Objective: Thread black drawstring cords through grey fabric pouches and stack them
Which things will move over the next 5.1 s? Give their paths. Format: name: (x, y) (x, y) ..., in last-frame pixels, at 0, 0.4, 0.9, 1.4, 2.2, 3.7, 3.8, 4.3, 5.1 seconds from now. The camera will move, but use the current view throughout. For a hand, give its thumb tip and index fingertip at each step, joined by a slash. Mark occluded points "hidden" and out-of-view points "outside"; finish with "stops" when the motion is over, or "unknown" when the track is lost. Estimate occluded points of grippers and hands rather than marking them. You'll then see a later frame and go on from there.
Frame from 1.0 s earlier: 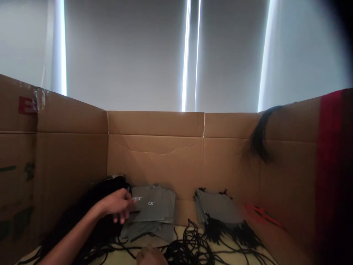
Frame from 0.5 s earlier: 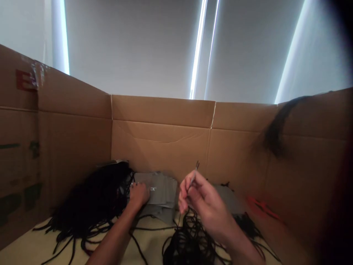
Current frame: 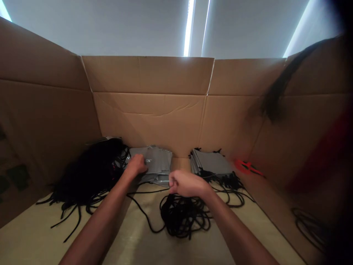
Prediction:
grey INTEX fabric pouch: (149, 160) (144, 151) (136, 172) (150, 192) hidden (137, 207) (142, 204) (171, 209) (162, 205)
black drawstring cord: hidden (161, 204) (162, 199) (184, 166) (211, 164) (230, 155) (218, 162) (191, 194) (169, 191)
metal threading needle: hidden hidden hidden (191, 139) (224, 136) (332, 123) (255, 125) (213, 138) (183, 154)
left hand: (148, 163)/(145, 158) (145, 148)/(142, 145) (141, 132)/(145, 143) (176, 172)/(172, 173) unknown
right hand: (171, 191)/(172, 189) (158, 204)/(161, 202) (159, 184)/(161, 184) (186, 149)/(185, 154) (214, 147)/(213, 151) (245, 124)/(240, 126) (220, 135)/(220, 138) (179, 158)/(193, 157) (195, 166)/(192, 174)

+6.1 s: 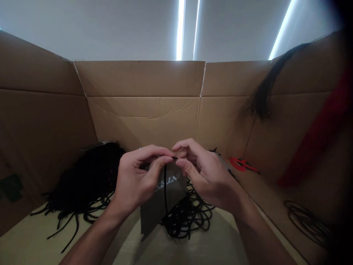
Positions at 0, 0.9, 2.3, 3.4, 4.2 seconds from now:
grey INTEX fabric pouch: (163, 195) (159, 196) (158, 208) (128, 162) (151, 180)
black drawstring cord: (165, 190) (159, 187) (169, 194) (200, 169) (204, 180)
metal threading needle: (176, 158) (168, 157) (179, 160) (196, 157) hidden
left hand: (168, 157)/(175, 159) (160, 145)/(161, 152) (168, 155)/(169, 157) (85, 113)/(88, 128) (135, 131)/(139, 149)
right hand: (176, 160)/(173, 158) (173, 160)/(177, 162) (170, 168)/(171, 155) (202, 154)/(189, 162) (192, 161)/(194, 176)

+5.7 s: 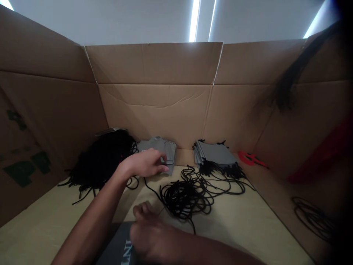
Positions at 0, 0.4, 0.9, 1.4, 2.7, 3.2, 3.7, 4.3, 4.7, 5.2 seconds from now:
grey INTEX fabric pouch: (120, 247) (132, 238) (174, 151) (177, 154) (182, 144) (179, 140) (183, 125) (183, 124) stops
black drawstring cord: (192, 225) (188, 215) (197, 170) (212, 189) (184, 139) (191, 142) (193, 131) (192, 129) (190, 127) (188, 124)
metal threading needle: hidden hidden (191, 143) hidden (184, 132) (179, 126) (181, 126) (183, 127) (185, 127) (183, 124)
left hand: (167, 169)/(167, 164) (168, 157)/(166, 162) (164, 154)/(177, 147) (164, 136)/(166, 145) (179, 128)/(180, 126) (173, 127)/(175, 128) (186, 126)/(189, 128) (184, 126)/(186, 130) (182, 122)/(184, 127) (180, 119)/(179, 119)
right hand: (137, 253)/(143, 251) (149, 229)/(148, 229) (185, 136)/(180, 140) (205, 138)/(199, 152) (191, 137)/(181, 143) (191, 124)/(186, 132) (195, 127)/(183, 121) (189, 129)/(187, 129) (189, 129)/(187, 127) (191, 125)/(188, 124)

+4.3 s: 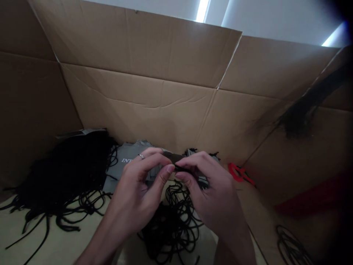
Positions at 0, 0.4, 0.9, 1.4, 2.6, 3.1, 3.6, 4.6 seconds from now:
grey INTEX fabric pouch: (172, 160) (171, 158) (173, 160) (172, 181) (172, 185) (173, 187) (173, 190) (172, 191)
black drawstring cord: (185, 171) (183, 167) (179, 164) (181, 166) (181, 167) stops
left hand: (173, 166)/(175, 173) (171, 161)/(174, 170) (168, 158)/(166, 156) (166, 161)/(166, 163) (166, 162)/(169, 165) (167, 162)/(169, 167) stops
right hand: (181, 168)/(177, 170) (181, 169)/(177, 167) (184, 166)/(179, 165) (188, 167)/(183, 168) (189, 167)/(183, 170) (190, 167)/(184, 170) (189, 168)/(181, 170) (192, 169)/(183, 171)

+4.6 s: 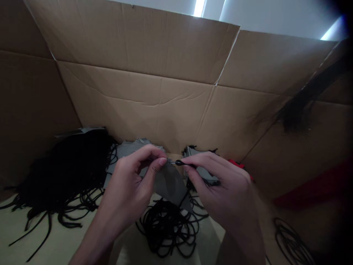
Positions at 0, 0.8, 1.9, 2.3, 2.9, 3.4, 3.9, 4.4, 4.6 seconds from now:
grey INTEX fabric pouch: (171, 185) (171, 186) (172, 188) (171, 187) (171, 186) (170, 186) (169, 186) (164, 206) (151, 225)
black drawstring cord: (181, 163) (182, 164) (182, 165) (182, 166) (182, 166) (183, 166) (179, 166) (179, 207) (172, 212)
metal threading needle: (173, 162) (174, 164) (174, 165) (174, 166) (174, 165) (174, 165) (172, 166) (170, 170) (167, 177)
left hand: (166, 158)/(168, 164) (166, 159)/(168, 165) (167, 160)/(169, 167) (169, 164)/(169, 165) (167, 163)/(170, 165) (166, 165)/(169, 166) (166, 164)/(169, 167) (171, 163)/(169, 174) (169, 166)/(165, 180)
right hand: (191, 163)/(182, 165) (190, 164)/(183, 166) (189, 166)/(183, 167) (190, 166)/(184, 167) (190, 166)/(183, 167) (191, 165)/(183, 166) (189, 165)/(180, 166) (186, 178)/(171, 176) (180, 187)/(167, 178)

